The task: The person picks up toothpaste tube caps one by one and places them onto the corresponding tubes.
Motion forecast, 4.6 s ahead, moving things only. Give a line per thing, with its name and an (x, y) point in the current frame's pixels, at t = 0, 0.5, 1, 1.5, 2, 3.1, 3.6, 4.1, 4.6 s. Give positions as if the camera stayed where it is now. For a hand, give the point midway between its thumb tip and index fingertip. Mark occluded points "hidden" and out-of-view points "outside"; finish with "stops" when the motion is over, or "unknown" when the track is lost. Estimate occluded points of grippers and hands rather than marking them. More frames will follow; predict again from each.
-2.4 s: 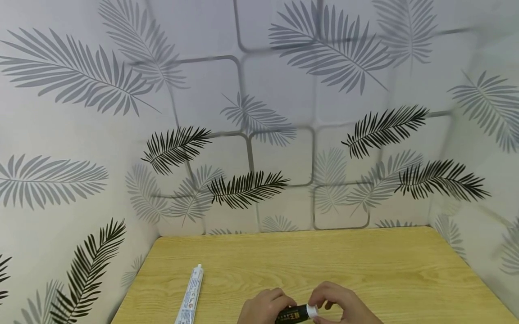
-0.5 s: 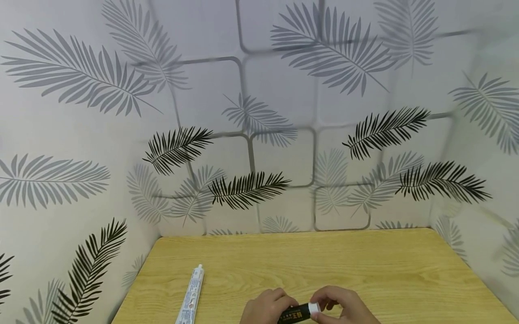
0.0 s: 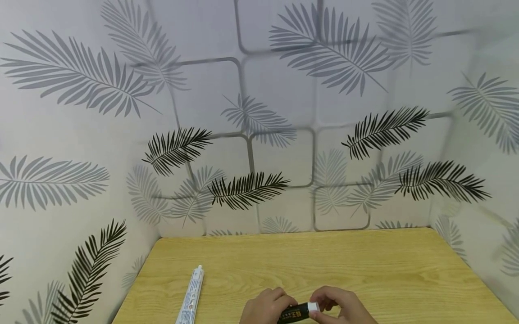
wide white cap: (313, 309) (313, 310) (312, 312) (313, 321) stops
left hand: (298, 302) (298, 301) (297, 302) (295, 305) (286, 304) (257, 294) (238, 279) (222, 274) (214, 276)
right hand: (308, 294) (309, 295) (308, 297) (307, 308) (313, 303) (322, 291) (324, 290) stops

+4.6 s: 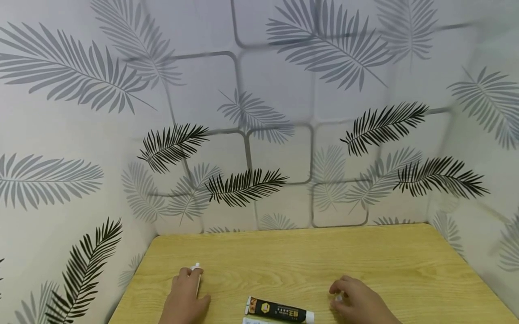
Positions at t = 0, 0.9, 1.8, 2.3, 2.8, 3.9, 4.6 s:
white toothpaste tube: (191, 294) (191, 293) (193, 296) (205, 298) (222, 300) (264, 305) (267, 308)
small white cap: (339, 297) (338, 299) (338, 301) (334, 300) (326, 298) (304, 289) (304, 291)
left hand: (212, 273) (202, 276) (204, 287) (218, 286) (236, 286) (274, 292) (278, 296)
right hand: (324, 290) (327, 292) (330, 292) (327, 291) (318, 287) (301, 278) (301, 280)

